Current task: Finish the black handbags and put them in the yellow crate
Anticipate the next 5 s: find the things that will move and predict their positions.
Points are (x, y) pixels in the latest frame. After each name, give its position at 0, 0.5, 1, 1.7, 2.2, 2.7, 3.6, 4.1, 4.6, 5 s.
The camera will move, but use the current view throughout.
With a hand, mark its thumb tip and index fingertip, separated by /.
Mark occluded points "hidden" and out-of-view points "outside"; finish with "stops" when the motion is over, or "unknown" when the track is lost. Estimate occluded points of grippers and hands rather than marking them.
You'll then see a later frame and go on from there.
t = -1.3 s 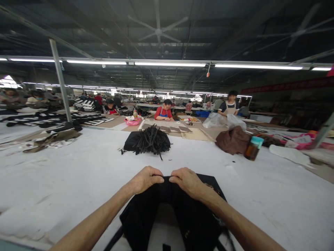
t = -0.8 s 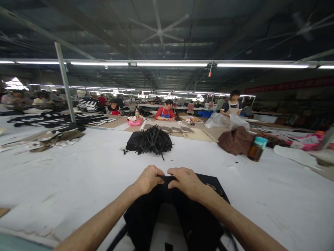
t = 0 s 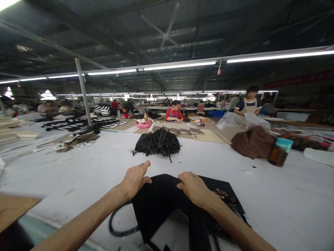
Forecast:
black handbag with gold clasp: (180, 209) (178, 211) (175, 208) (172, 210) (173, 212) (175, 216) (178, 214) (182, 215) stops
left hand: (148, 180)/(150, 173) (148, 190)/(154, 184) (141, 194)/(145, 182) (143, 189)/(146, 179) (146, 194)/(148, 182) (145, 197)/(149, 183) (154, 193)/(157, 182) (152, 190)/(163, 185) (154, 192)/(164, 187) (157, 192)/(166, 188)
right hand: (181, 185)/(182, 189) (184, 187)/(178, 184) (182, 185)/(180, 188) (178, 191)/(177, 197) (177, 193)/(173, 186) (169, 207)/(170, 210) (174, 187)/(177, 192) (175, 189)/(178, 194) (179, 192)/(181, 197) (179, 193)/(181, 196)

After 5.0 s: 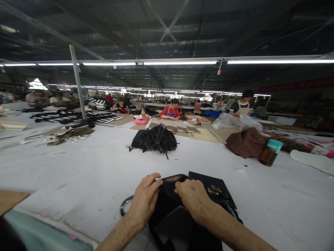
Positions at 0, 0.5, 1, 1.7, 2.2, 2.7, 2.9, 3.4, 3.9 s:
black handbag with gold clasp: (183, 211) (183, 210) (184, 210) (184, 210) (185, 210) (188, 210) (186, 210) (178, 221) (185, 222)
left hand: (156, 189)/(165, 185) (159, 186)/(163, 189) (159, 186)/(162, 185) (162, 183)/(164, 186) (162, 184)/(165, 190) (175, 181)/(176, 184) (171, 182)/(170, 187) (154, 199)/(154, 209) (161, 200)/(162, 209)
right hand: (178, 190)/(179, 193) (179, 184)/(180, 185) (181, 178)/(177, 174) (181, 176)/(180, 180) (181, 176)/(181, 180) (182, 178)/(182, 180) (193, 194)/(189, 170) (193, 188)/(192, 192) (193, 190)/(188, 186)

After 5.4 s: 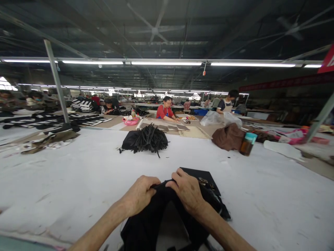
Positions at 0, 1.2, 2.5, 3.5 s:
black handbag with gold clasp: (172, 211) (174, 209) (179, 205) (178, 211)
left hand: (152, 192)/(159, 195) (160, 182)/(157, 189) (172, 177)/(169, 178) (171, 174)/(167, 178)
right hand: (169, 180)/(174, 183) (169, 178)/(175, 182) (179, 174)/(180, 178) (204, 187)/(202, 192)

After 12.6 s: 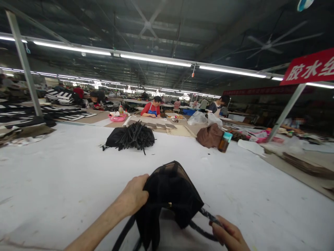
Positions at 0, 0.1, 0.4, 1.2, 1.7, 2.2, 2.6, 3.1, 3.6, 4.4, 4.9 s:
black handbag with gold clasp: (168, 199) (165, 202) (154, 205) (154, 202) (158, 199) (161, 200) (162, 202) (162, 199) (163, 201) (162, 198) (162, 191)
left hand: (142, 199)/(150, 193) (135, 201)/(144, 194) (123, 209)/(132, 183) (132, 205)/(140, 174) (139, 198)/(147, 171) (140, 201)/(151, 199) (136, 207)/(152, 199) (137, 204)/(151, 196) (141, 201)/(157, 181) (141, 202)/(145, 169) (159, 179)/(157, 153)

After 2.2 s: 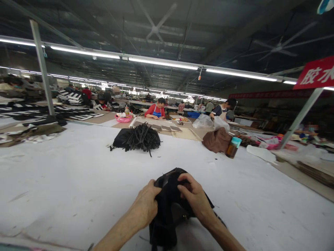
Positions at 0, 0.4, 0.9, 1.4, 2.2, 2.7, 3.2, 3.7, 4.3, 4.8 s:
black handbag with gold clasp: (172, 204) (173, 207) (173, 203) (175, 206) (172, 202) (172, 195) (172, 199) (167, 210) (173, 205) (173, 204)
left hand: (151, 204)/(162, 203) (148, 210)/(163, 203) (149, 207)/(162, 199) (153, 205)/(167, 185) (153, 205)/(155, 172) (169, 183)/(167, 156) (155, 189)/(162, 177) (152, 197)/(165, 173) (168, 187)/(164, 187) (166, 178)/(161, 182)
right hand: (180, 188)/(179, 181) (180, 195)/(174, 187) (183, 175)/(183, 181) (182, 194)/(175, 169) (172, 201)/(166, 182) (173, 206)/(163, 199) (194, 197)/(190, 194) (185, 201)/(178, 192) (196, 200)/(188, 190) (194, 190)/(186, 188)

